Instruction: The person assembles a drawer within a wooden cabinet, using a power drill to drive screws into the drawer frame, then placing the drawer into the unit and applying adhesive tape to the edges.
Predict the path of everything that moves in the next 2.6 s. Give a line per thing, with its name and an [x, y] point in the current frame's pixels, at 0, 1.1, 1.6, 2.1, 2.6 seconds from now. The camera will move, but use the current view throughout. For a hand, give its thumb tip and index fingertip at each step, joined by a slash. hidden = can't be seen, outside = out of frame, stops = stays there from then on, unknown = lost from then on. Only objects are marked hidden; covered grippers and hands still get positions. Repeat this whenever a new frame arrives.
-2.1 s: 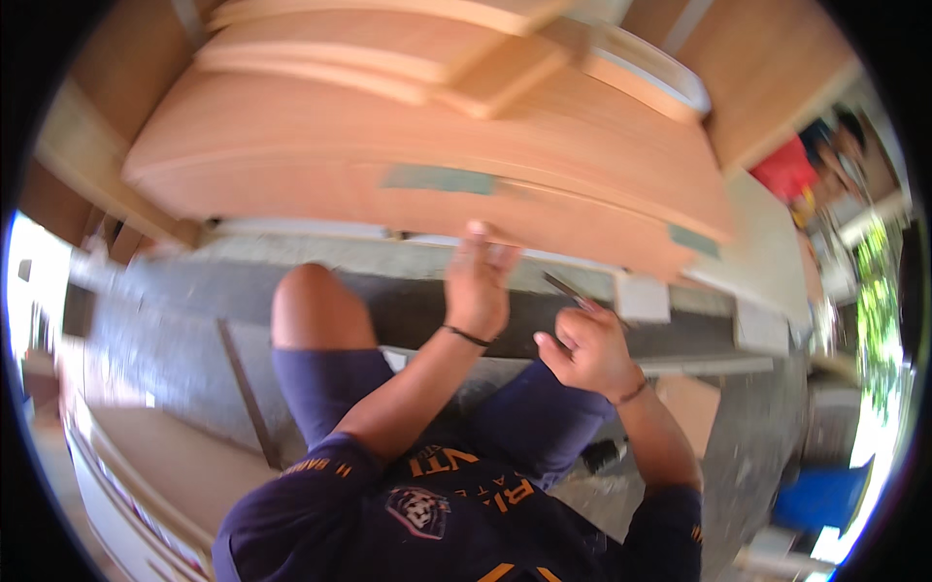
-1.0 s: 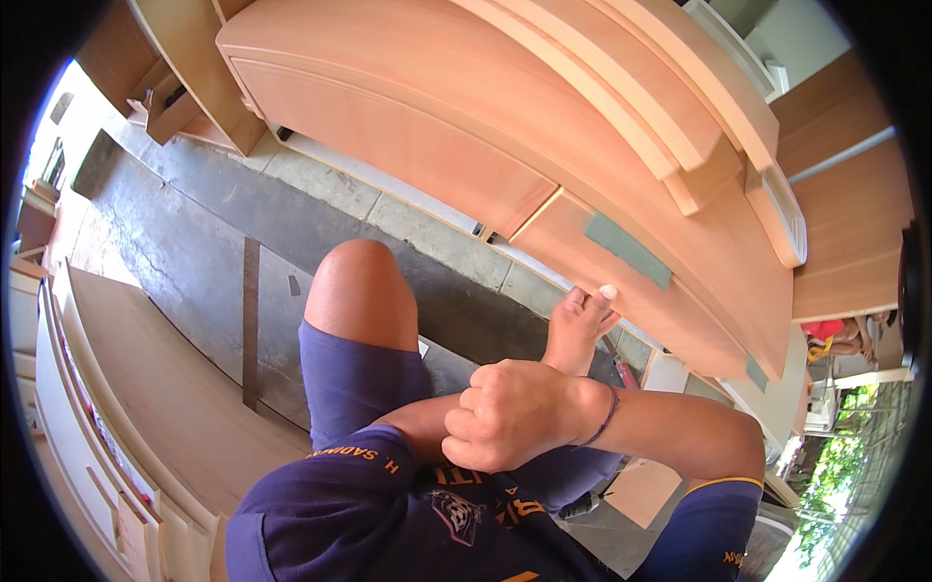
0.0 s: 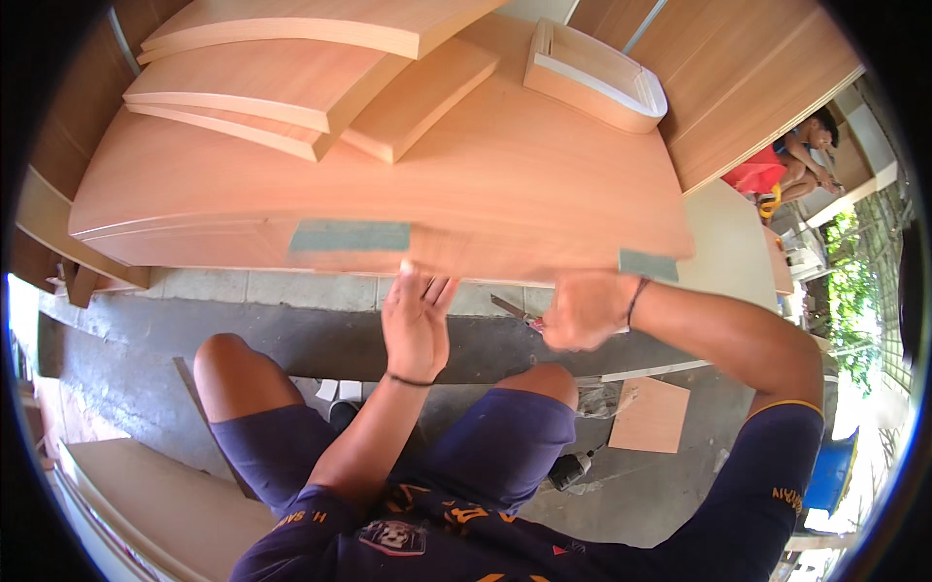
left hand: [403, 269]/[426, 256] [437, 231]/[456, 228] [440, 230]/[453, 229] [413, 230]/[429, 235] [334, 236]/[371, 219]
right hand: [569, 342]/[572, 329] [649, 244]/[659, 224] [647, 227]/[655, 212] [634, 225]/[645, 208] [627, 235]/[640, 219]

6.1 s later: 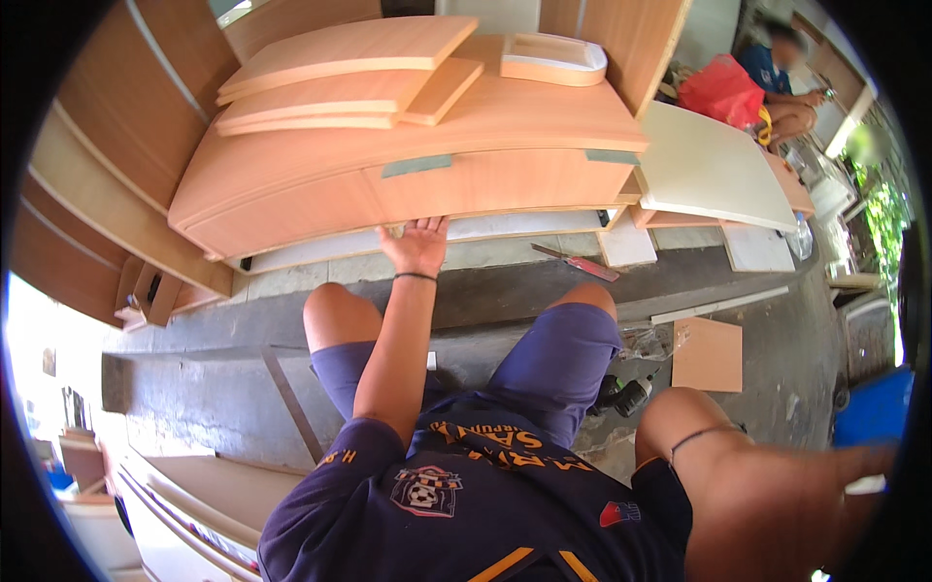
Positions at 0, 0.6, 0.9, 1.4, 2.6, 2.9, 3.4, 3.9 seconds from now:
green rectangular shim with rough edges: [417, 166] [417, 166] [417, 166] [411, 175] [458, 86] stops
green rectangular shim: [612, 156] [613, 170] [618, 191] [542, 100] stops
left hand: [370, 228]/[415, 202] [368, 223]/[418, 199] [378, 223]/[422, 218] [397, 173]/[412, 195] [465, 206]/[462, 172] [423, 244]/[405, 222] [418, 215]/[429, 204] [359, 209]/[409, 203]

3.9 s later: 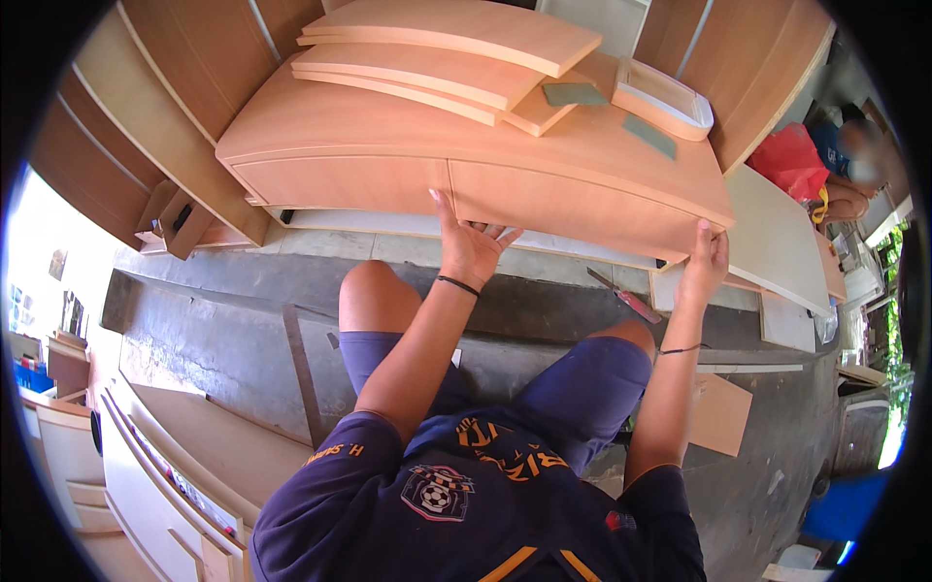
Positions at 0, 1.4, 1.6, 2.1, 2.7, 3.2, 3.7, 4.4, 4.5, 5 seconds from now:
wood-veneer drawer front panel with white back: [582, 212] [582, 246] [580, 255] [578, 285] [589, 305] [584, 316] [574, 289] [482, 318] [479, 321] [484, 315]
left hand: [437, 192]/[483, 198] [440, 212]/[465, 208] [442, 216]/[469, 210] [435, 235]/[460, 228] [424, 247]/[464, 241] [430, 245]/[470, 240] [436, 236]/[479, 226] [428, 249]/[450, 227] [425, 249]/[444, 231] [481, 273]/[474, 248]
right hand: [705, 222]/[710, 213] [725, 255]/[721, 245] [729, 261]/[726, 249] [734, 275]/[730, 259] [729, 300]/[730, 284] [728, 314]/[727, 292] [727, 329]/[726, 295] [635, 402]/[638, 369] [637, 404]/[640, 371] [660, 353]/[644, 311]

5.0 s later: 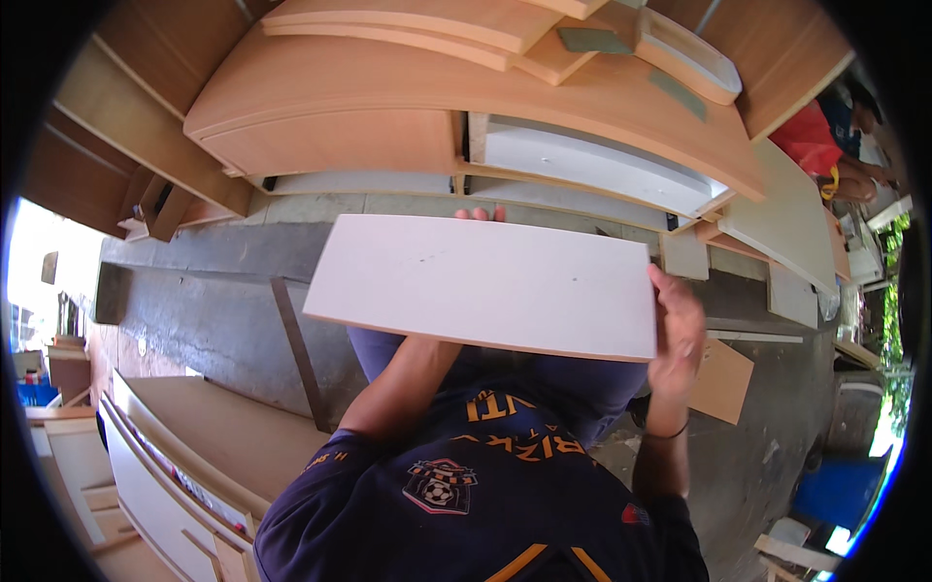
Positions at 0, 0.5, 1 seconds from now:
wood-veneer drawer front panel with white back: [488, 285] [475, 301] [456, 324]
white drawer box: [600, 164] [594, 169] [614, 181]
left hand: [482, 237]/[476, 211] [458, 251]/[472, 240] [492, 282]/[480, 273]
right hand: [685, 338]/[668, 290] [640, 198]/[643, 170] [696, 228]/[709, 200]

